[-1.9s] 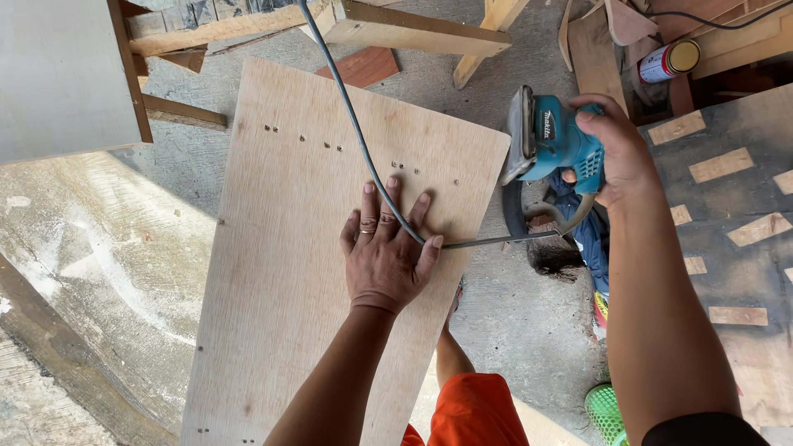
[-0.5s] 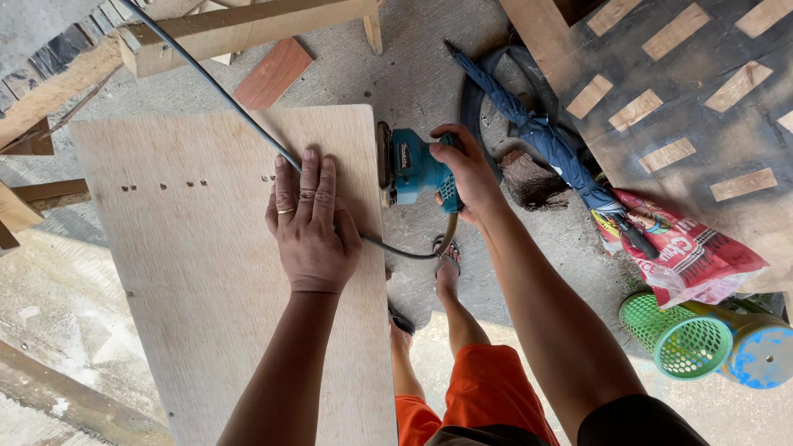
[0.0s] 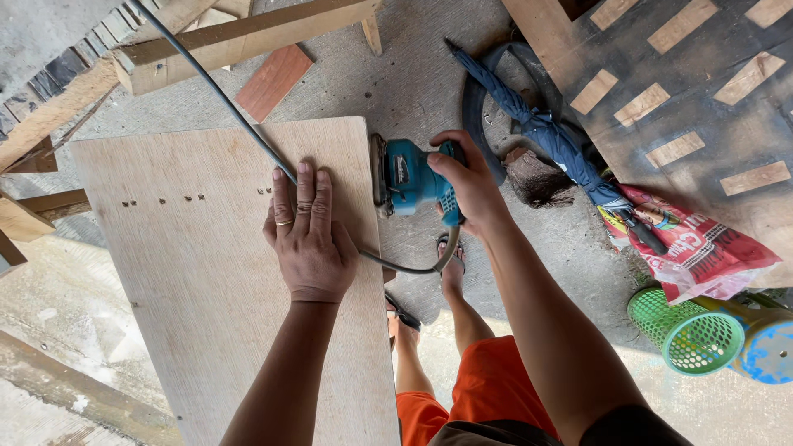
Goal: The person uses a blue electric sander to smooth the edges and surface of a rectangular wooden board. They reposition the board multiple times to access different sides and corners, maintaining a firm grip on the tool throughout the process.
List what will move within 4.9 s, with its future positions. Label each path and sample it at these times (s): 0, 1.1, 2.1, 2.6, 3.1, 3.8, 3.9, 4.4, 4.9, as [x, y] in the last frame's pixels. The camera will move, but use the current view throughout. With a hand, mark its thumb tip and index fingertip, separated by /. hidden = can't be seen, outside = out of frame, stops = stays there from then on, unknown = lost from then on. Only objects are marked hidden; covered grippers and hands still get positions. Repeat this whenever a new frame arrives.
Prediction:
blue electric palm sander: [413, 177] [411, 152] [410, 167] [411, 195] [408, 159] [441, 314] [456, 355] [439, 442] outside
wooden furniture piece with rectangular plywood top board: [248, 297] [255, 297] [249, 302] [249, 300] [250, 296] [261, 312] [261, 312] [261, 312] [281, 365]
left hand: [324, 220]/[325, 171] [321, 221]/[324, 170] [321, 221]/[320, 174] [322, 222]/[321, 174] [322, 222]/[323, 175] [353, 354]/[347, 348] [361, 406]/[354, 399] outside [354, 442]/[337, 415]
right hand: [434, 156]/[435, 143] [429, 136]/[432, 125] [434, 143]/[434, 134] [431, 171]/[432, 160] [431, 136]/[433, 127] [470, 298]/[471, 275] [479, 340]/[482, 318] [453, 421]/[453, 413] [438, 434]/[443, 443]

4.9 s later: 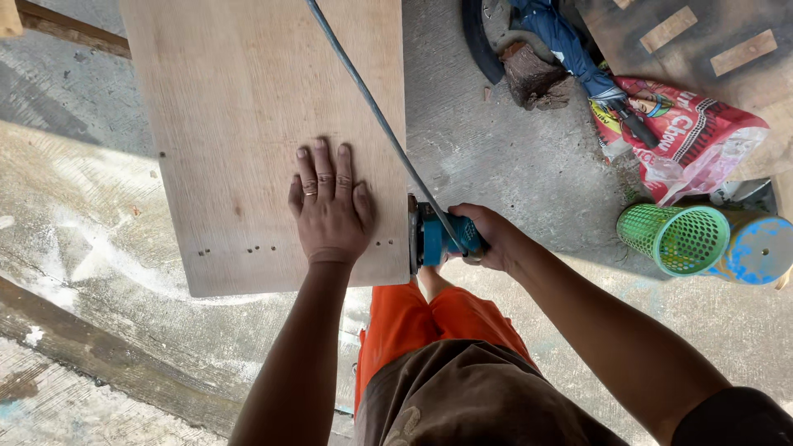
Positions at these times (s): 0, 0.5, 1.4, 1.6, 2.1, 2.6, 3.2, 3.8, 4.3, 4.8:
blue electric palm sander: [441, 235] [445, 244] [444, 243] [448, 237] [447, 211] [442, 239] [448, 265] [435, 229] [429, 219] [437, 239]
wooden furniture piece with rectangular plywood top board: [279, 124] [277, 141] [280, 142] [278, 140] [280, 144] [275, 139] [277, 128] [284, 112] [288, 119] [271, 119]
left hand: [359, 187]/[341, 145] [365, 187]/[345, 147] [366, 190]/[346, 150] [367, 186]/[346, 147] [367, 188]/[346, 149] [367, 189]/[346, 150] [372, 189]/[350, 150] [375, 192]/[354, 153] [375, 194]/[355, 154] [373, 187]/[352, 149]
right hand: [445, 209]/[449, 225] [445, 212]/[450, 226] [447, 212]/[450, 231] [450, 204]/[452, 225] [451, 182]/[453, 203] [446, 212]/[449, 231] [451, 229]/[453, 249] [443, 206]/[445, 220] [434, 193]/[441, 205] [451, 209]/[449, 223]

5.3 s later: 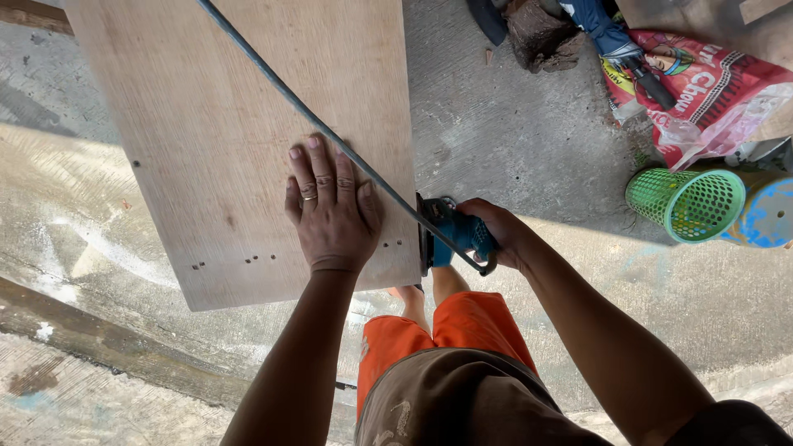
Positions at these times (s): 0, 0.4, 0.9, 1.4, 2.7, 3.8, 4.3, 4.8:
blue electric palm sander: [451, 235] [450, 241] [445, 229] [449, 201] [441, 198] outside [133, 305] [155, 290]
wooden furniture piece with rectangular plywood top board: [260, 130] [252, 151] [244, 162] [269, 153] [322, 93] [131, 269] [129, 260] [127, 258]
left hand: [366, 185]/[339, 144] [363, 186]/[337, 144] [359, 185]/[334, 144] [362, 183]/[339, 141] [376, 198]/[355, 157] [262, 309]/[211, 311] [240, 298]/[255, 283] [232, 291]/[253, 282]
right hand: [457, 204]/[457, 217] [459, 209]/[456, 216] [452, 210]/[451, 219] [464, 169]/[464, 168] [463, 171]/[459, 183] outside [116, 323]/[134, 297] [139, 307]/[155, 283]

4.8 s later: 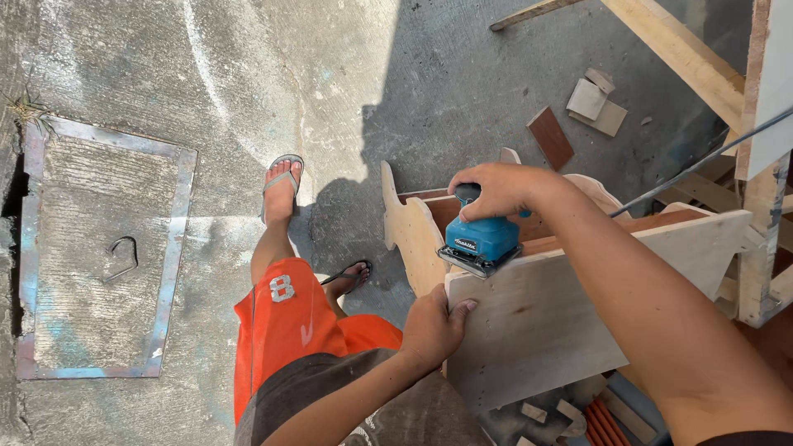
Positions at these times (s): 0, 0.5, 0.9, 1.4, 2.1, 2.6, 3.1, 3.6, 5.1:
blue electric palm sander: [481, 237] [486, 236] [498, 239] [499, 237] [435, 258] [504, 232] [501, 231] [483, 222] [600, 222]
wooden furniture piece with rectangular plywood top board: [589, 310] [597, 305] [604, 304] [605, 310] [602, 312] [598, 313] [587, 309] [586, 309] [597, 305]
left hand: [470, 301]/[458, 301] [471, 298]/[458, 296] [472, 298]/[460, 296] [475, 301]/[455, 307] [465, 303]/[450, 319] [473, 301]/[456, 317] [473, 301]/[448, 322] [473, 302]/[446, 322] [472, 305]/[456, 291]
right hand: [464, 216]/[451, 197] [469, 215]/[451, 196] [484, 220]/[462, 204] [481, 224]/[465, 193] [403, 242]/[380, 224] [485, 216]/[474, 183] [484, 214]/[472, 195] [463, 206]/[454, 185] [585, 203]/[572, 182]

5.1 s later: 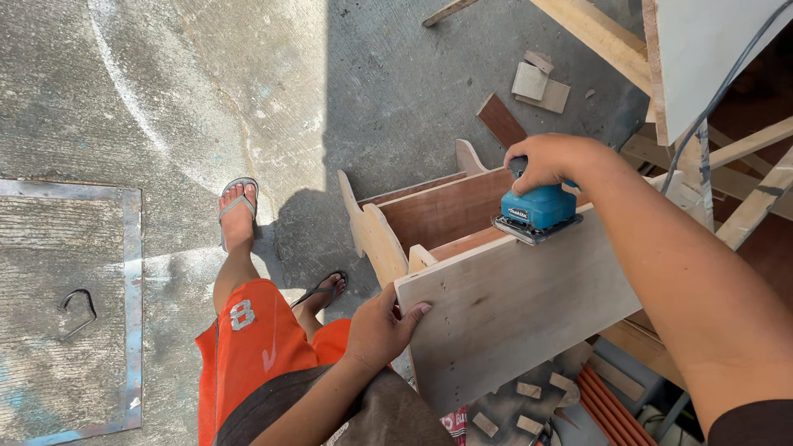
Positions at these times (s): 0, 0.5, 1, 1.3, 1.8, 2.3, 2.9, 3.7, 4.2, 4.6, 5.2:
blue electric palm sander: [537, 206] [450, 232] [512, 209] [565, 189] [416, 246] [558, 189] [449, 242] [404, 219] [416, 224] [432, 239] [416, 253]
wooden furniture piece with rectangular plywood top board: [539, 291] [540, 284] [536, 285] [536, 288] [544, 280] [535, 284] [549, 278] [539, 268] [539, 269] [547, 277] [555, 281]
left hand: [425, 308]/[410, 295] [425, 305]/[408, 301] [422, 304]/[405, 307] [423, 303]/[406, 306] [423, 303]/[402, 310] [422, 303]/[404, 312] [424, 305]/[409, 306] [424, 299]/[410, 292] [423, 299]/[412, 291] [427, 303]/[404, 309] [420, 301]/[387, 321]
right hand: [518, 190]/[506, 170] [431, 214]/[413, 197] [496, 195]/[479, 174] [550, 174]/[535, 155] [398, 230]/[374, 207] [543, 174]/[528, 152] [436, 220]/[408, 202] [383, 207]/[369, 196] [391, 212]/[379, 195] [413, 223]/[397, 191] [398, 232]/[371, 207]

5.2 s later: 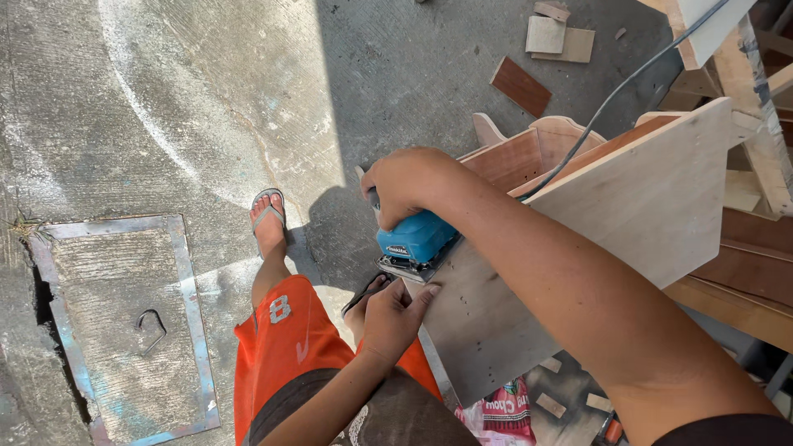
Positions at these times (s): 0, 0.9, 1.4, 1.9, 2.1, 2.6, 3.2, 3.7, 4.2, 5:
blue electric palm sander: [416, 239] [398, 236] outside [644, 165] [586, 194] [432, 231] [455, 234] [300, 241] [356, 215] [604, 191]
wooden furniture piece with rectangular plywood top board: [576, 248] [567, 280] [471, 277] [419, 308] [418, 313] [420, 318] [433, 319] [435, 313] [432, 306] [399, 316]
left hand: [435, 288]/[403, 311] [448, 321]/[453, 324] [319, 301]/[311, 328] [248, 338]/[254, 373] [247, 352]/[254, 389] [247, 358]/[245, 371] [260, 356]/[263, 374] [271, 339]/[268, 361] [261, 330]/[263, 356] [227, 350]/[241, 361]
right hand: [391, 220]/[366, 200] [374, 227]/[328, 198] outside [648, 145]/[616, 115] [583, 178]/[550, 148] [423, 219]/[386, 187] [447, 224]/[410, 192] [274, 232]/[247, 192] [337, 206]/[310, 172] [598, 181]/[568, 154]

